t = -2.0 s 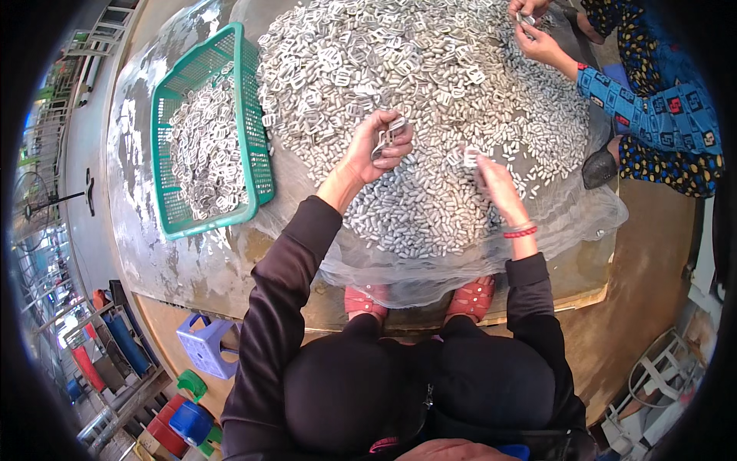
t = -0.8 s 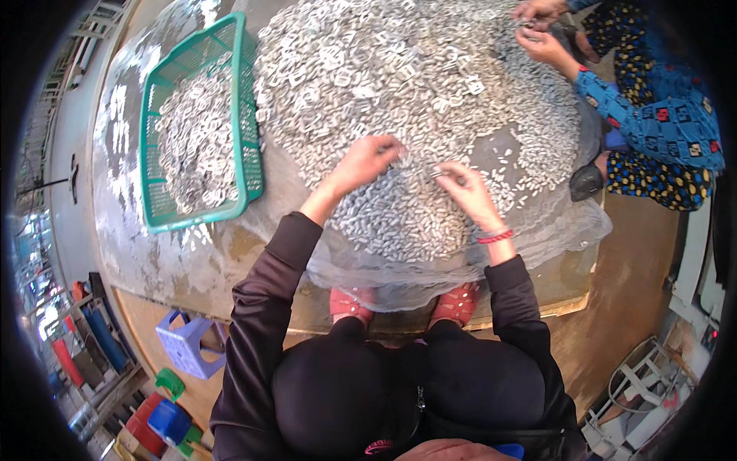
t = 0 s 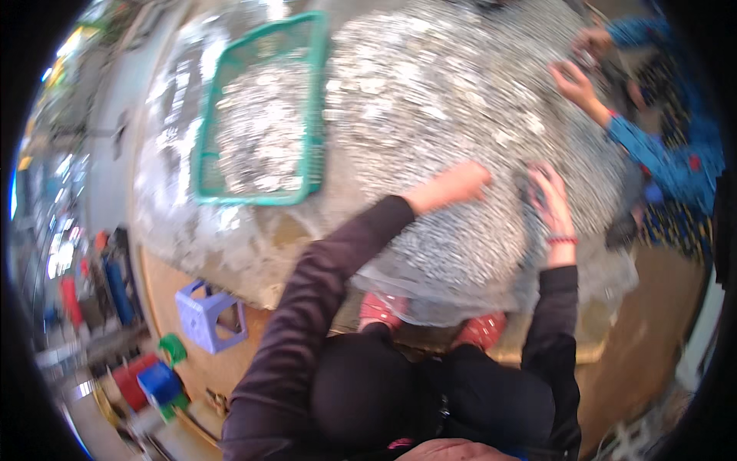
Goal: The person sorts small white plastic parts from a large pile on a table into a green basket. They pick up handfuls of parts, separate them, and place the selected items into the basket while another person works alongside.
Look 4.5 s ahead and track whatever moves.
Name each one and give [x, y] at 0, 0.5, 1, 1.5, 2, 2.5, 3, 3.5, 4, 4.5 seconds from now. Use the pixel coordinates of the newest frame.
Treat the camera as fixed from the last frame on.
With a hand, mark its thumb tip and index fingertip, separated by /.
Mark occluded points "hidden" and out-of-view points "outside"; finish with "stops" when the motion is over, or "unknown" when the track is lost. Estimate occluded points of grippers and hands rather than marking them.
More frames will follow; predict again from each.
handful of white buckles: hidden [455, 182] [397, 169] hidden hidden hidden hidden hidden hidden hidden
single white buckle: hidden hidden hidden hidden [267, 99] [397, 144] [417, 153] [424, 155] [411, 152] hidden
left hand: [484, 203]/[486, 186] [465, 155]/[482, 168] [385, 130]/[396, 141] [272, 124]/[274, 112] [278, 101]/[274, 96] [385, 160]/[386, 145] [409, 157]/[406, 149] [415, 162]/[415, 144] [405, 159]/[404, 145] [262, 155]/[247, 140]
right hand: [534, 176]/[532, 170] [535, 167]/[531, 176] [460, 170]/[439, 128] [401, 173]/[376, 147] [413, 151]/[396, 127] [405, 145]/[403, 136] [425, 153]/[426, 151] [429, 158]/[430, 156] [420, 150]/[419, 148] [343, 118]/[342, 115]

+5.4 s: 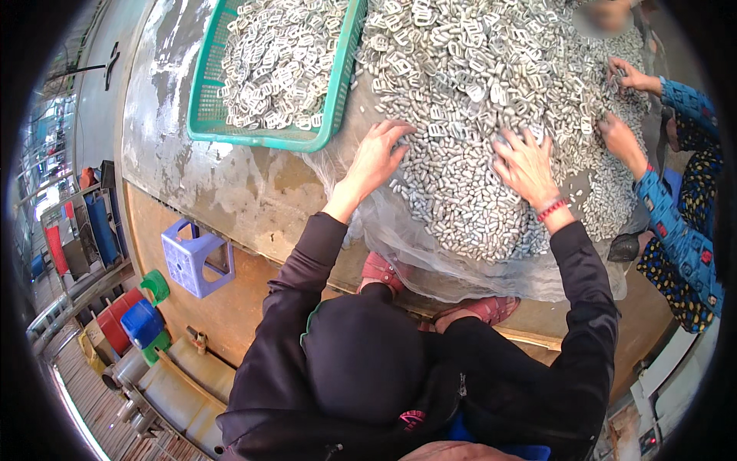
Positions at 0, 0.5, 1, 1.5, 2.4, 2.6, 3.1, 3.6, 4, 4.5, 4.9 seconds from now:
scoop of buckles and pellets: hidden hidden [549, 170] [562, 162] hidden hidden hidden hidden hidden hidden hidden
left hand: [408, 149]/[413, 130] [445, 132]/[452, 73] [527, 195]/[543, 141] [558, 168]/[553, 144] [520, 166]/[512, 153] [510, 172]/[506, 153] [505, 111]/[505, 133] [492, 139]/[476, 125] [506, 136]/[510, 147] [514, 171]/[518, 160] [537, 157]/[532, 143]
right hand: [498, 160]/[500, 146] [584, 189]/[586, 152] [543, 188]/[569, 165] [588, 180]/[577, 159] [525, 198]/[529, 188] [561, 170]/[556, 153] [530, 172]/[536, 162] [535, 168]/[536, 157] [540, 166]/[538, 165] [546, 163]/[542, 155] [546, 168]/[535, 159]

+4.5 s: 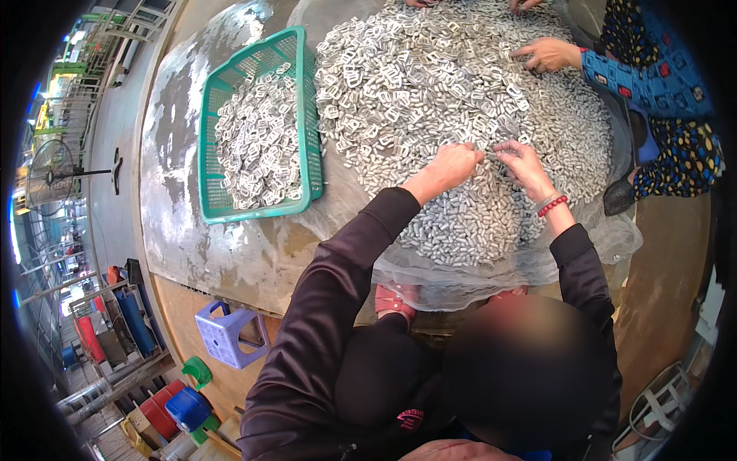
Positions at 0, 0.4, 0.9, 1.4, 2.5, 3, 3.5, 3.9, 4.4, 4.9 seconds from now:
handful of white buckles: hidden hidden hidden hidden hidden hidden hidden [447, 157] [434, 152] [418, 146]
small bunch of white buckles: hidden hidden hidden hidden [504, 179] [555, 168] [544, 173] [535, 177] [484, 160] [515, 170]
left hand: [476, 174]/[475, 163] [478, 150]/[471, 141] [471, 155]/[475, 149] [470, 149]/[461, 161] [474, 166]/[469, 158] [476, 178]/[484, 173] [445, 189]/[450, 182] [454, 132]/[467, 146] [453, 141]/[447, 138] [422, 122]/[429, 123]
right hand: [499, 154]/[494, 149] [492, 156]/[482, 154] [490, 163]/[485, 158] [502, 161]/[505, 160] [496, 190]/[503, 175] [556, 147]/[549, 159] [508, 176]/[521, 170] [543, 149]/[540, 170] [478, 166]/[483, 160] [514, 158]/[504, 151]

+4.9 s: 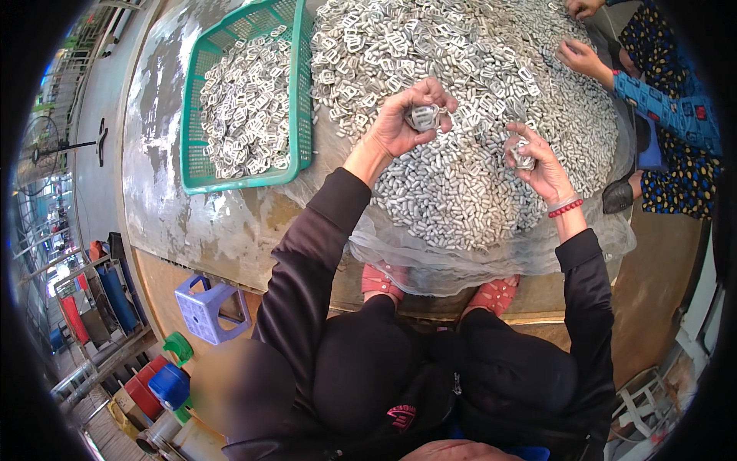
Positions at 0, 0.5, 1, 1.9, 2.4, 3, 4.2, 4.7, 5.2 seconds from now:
handful of white buckles: [424, 118] hidden hidden hidden hidden hidden [465, 161] [479, 157] [450, 155]
small bunch of white buckles: [522, 156] [497, 168] [505, 166] [483, 177] hidden hidden [520, 166] [533, 150] hidden
left hand: [431, 92]/[438, 95] [450, 114]/[448, 108] [465, 123]/[465, 105] [471, 142]/[475, 138] [458, 155]/[457, 140] [434, 163]/[428, 143] [489, 147]/[496, 144] [485, 139]/[488, 139] [449, 124]/[469, 126]
right hand: [522, 143]/[511, 134] [489, 160]/[487, 159] [497, 158]/[500, 159] [486, 177]/[472, 168] [504, 166]/[500, 147] [475, 156]/[471, 129] [514, 162]/[509, 154] [531, 145]/[528, 137] [460, 156]/[453, 131]

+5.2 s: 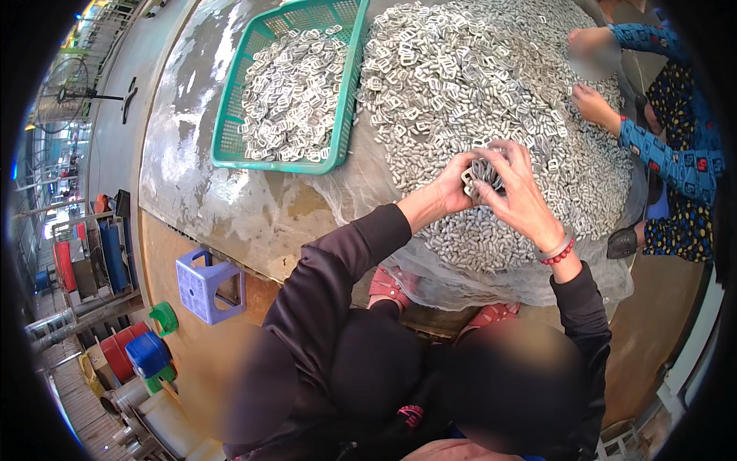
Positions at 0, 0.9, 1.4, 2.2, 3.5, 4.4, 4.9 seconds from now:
handful of white buckles: hidden hidden [454, 175] [456, 157] [457, 151] [437, 141] hidden
left hand: [483, 149]/[500, 155] [469, 149]/[485, 136] [458, 191]/[459, 175] [465, 150]/[468, 151] [472, 135]/[471, 139] [447, 124]/[454, 141] [446, 147]/[444, 147]
right hand: [490, 179]/[489, 155] [508, 198]/[501, 182] [507, 188]/[507, 161] [529, 176]/[520, 183] [504, 179]/[498, 173] [512, 205]/[519, 196] [531, 197]/[533, 195]

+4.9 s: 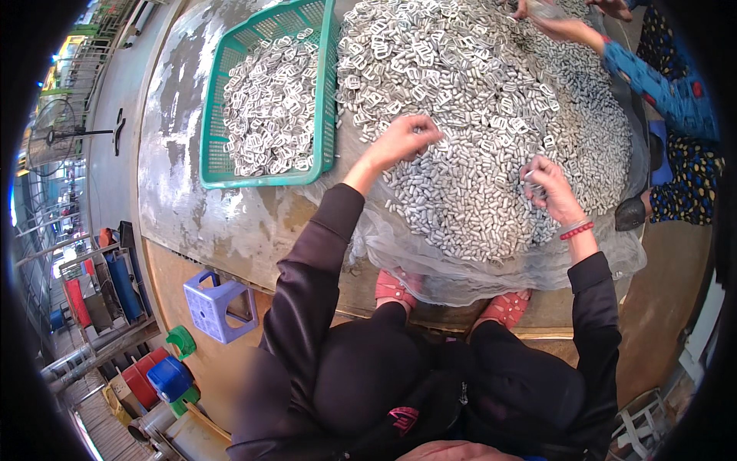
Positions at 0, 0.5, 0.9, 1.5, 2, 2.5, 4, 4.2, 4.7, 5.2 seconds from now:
handful of white buckles: hidden hidden hidden hidden hidden [429, 133] [455, 149] [440, 152] hidden hidden
small bunch of white buckles: [534, 184] [511, 181] hidden hidden hidden [518, 173] [494, 165] [525, 156] [532, 182] [572, 188]
left hand: [434, 138]/[432, 138] [441, 151]/[445, 139] [443, 151]/[442, 142] [431, 125]/[429, 138] [454, 165]/[456, 158] [440, 107]/[435, 128] [479, 129]/[486, 127] [470, 140]/[473, 137] [492, 177]/[492, 161] [497, 191]/[496, 176]
right hand: [530, 178]/[532, 176] [500, 191]/[506, 179] [504, 196]/[507, 180] [519, 171]/[521, 175] [512, 154]/[509, 141] [510, 173]/[513, 171] [489, 174]/[485, 145] [506, 163]/[510, 133] [533, 171]/[516, 155] [564, 186]/[566, 180]

